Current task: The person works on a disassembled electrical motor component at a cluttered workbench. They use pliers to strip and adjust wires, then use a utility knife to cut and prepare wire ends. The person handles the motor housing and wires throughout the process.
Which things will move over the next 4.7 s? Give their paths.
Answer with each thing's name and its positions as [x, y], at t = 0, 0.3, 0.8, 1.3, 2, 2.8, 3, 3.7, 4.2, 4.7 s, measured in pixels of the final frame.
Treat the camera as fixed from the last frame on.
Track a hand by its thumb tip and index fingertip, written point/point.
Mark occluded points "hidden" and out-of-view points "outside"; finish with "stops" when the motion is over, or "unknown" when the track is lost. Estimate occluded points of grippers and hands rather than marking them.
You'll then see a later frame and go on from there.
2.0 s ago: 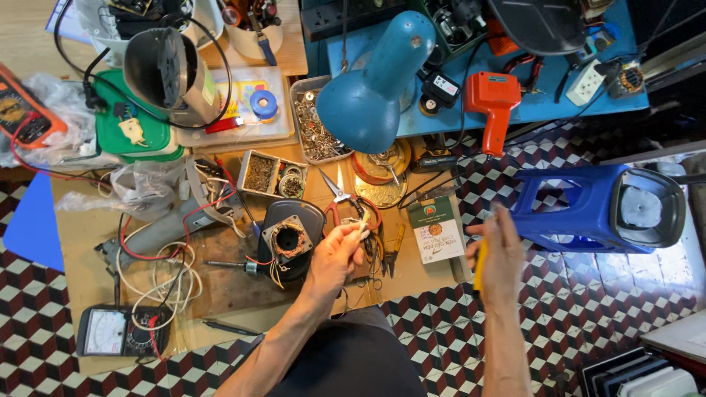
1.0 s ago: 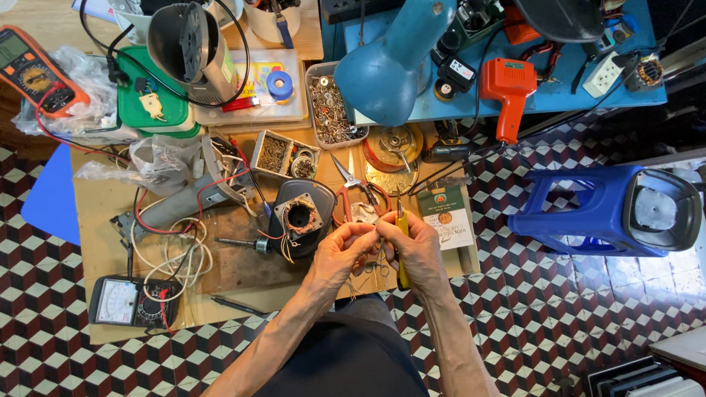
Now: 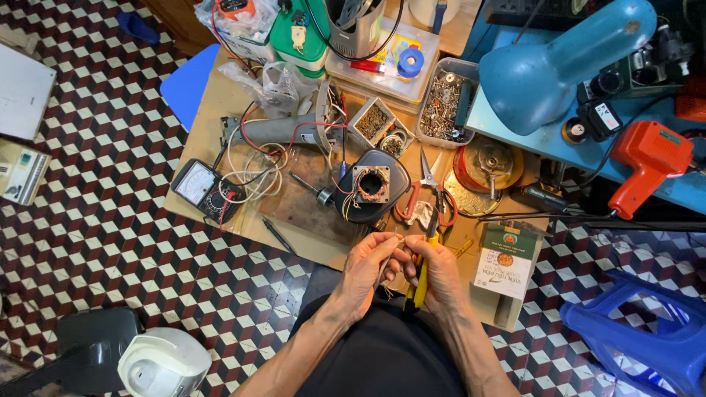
yellow utility knife: [425, 268] [424, 261] [443, 255] [461, 250] stops
white sleeved wire: [384, 265] [378, 259] [341, 271] [314, 231] [293, 228] [343, 194] [363, 174] [381, 113] [393, 113] [313, 247]
blue desk lamp: [552, 72] [552, 72] [552, 72] [552, 72] [552, 72] [509, 84] [495, 89] [489, 74] [502, 86] [521, 74]
left hand: [391, 241]/[397, 241] [381, 238]/[384, 236] [307, 209]/[308, 209] [320, 158]/[324, 179] [275, 183]/[278, 188] [368, 192]/[364, 179] [395, 169]/[385, 144] [414, 100]/[409, 101] [428, 103]/[428, 119] [312, 179]/[330, 171]
right hand: [415, 239]/[408, 244] [411, 232]/[408, 238] [432, 226]/[436, 220] [587, 164]/[588, 158] [496, 95]/[508, 74] [533, 83]/[541, 80] [525, 91]/[531, 92] [501, 100]/[524, 84] [509, 94]/[527, 79] [529, 120]/[563, 102]

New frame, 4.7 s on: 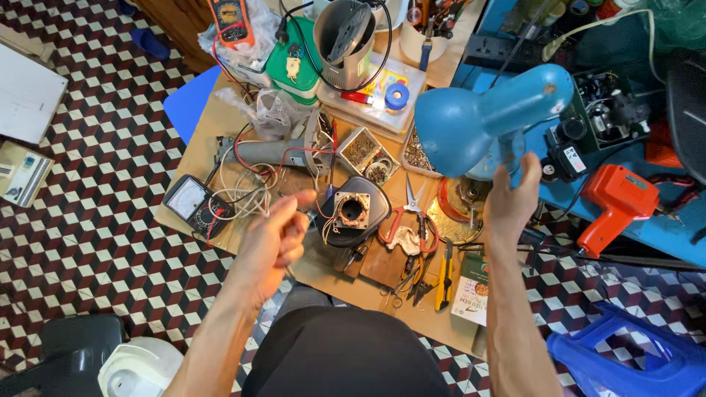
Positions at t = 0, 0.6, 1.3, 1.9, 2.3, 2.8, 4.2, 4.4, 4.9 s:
white sleeved wire: [289, 268] [411, 282] [414, 261] [427, 247] [413, 248] [400, 227] hidden hidden hidden
left hand: [292, 202]/[311, 195] [350, 181]/[347, 171] [337, 188]/[335, 185] [324, 217]/[323, 220] [322, 218]/[325, 228] [351, 215]/[356, 211] [357, 198]/[363, 185] [367, 123]/[362, 126] outside
right hand: [505, 156]/[536, 141] [402, 286]/[390, 282] [397, 239]/[384, 236] [414, 245]/[403, 245] [403, 237]/[392, 237] [386, 229]/[381, 227] [434, 214]/[437, 220] [479, 196]/[484, 190] [551, 157]/[565, 141]

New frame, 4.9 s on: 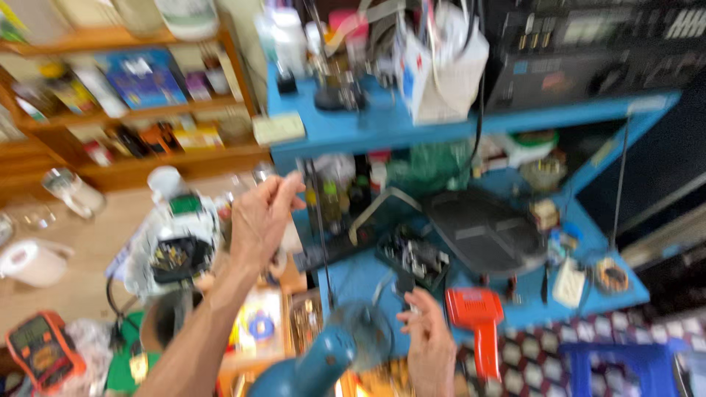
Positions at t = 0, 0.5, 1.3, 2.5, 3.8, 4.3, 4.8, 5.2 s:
small round black cap: [405, 285] [405, 285] [453, 317] outside outside outside outside [394, 265]
left hand: [292, 174]/[297, 180] [310, 301]/[316, 293] outside outside outside outside outside outside
right hand: [417, 307]/[416, 285] [415, 322]/[423, 302] [445, 330]/[459, 305] outside outside outside outside [385, 275]/[399, 254]

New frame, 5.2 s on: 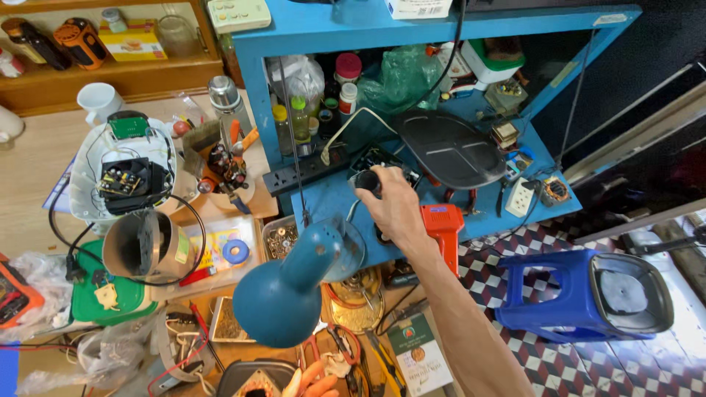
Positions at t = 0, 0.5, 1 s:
small round black cap: [367, 182] [340, 184] hidden
left hand: [316, 349]/[330, 344] outside/[235, 383] [288, 396]/[287, 388]
right hand: [359, 192]/[372, 172] [351, 191]/[355, 159] [327, 384]/[326, 380]

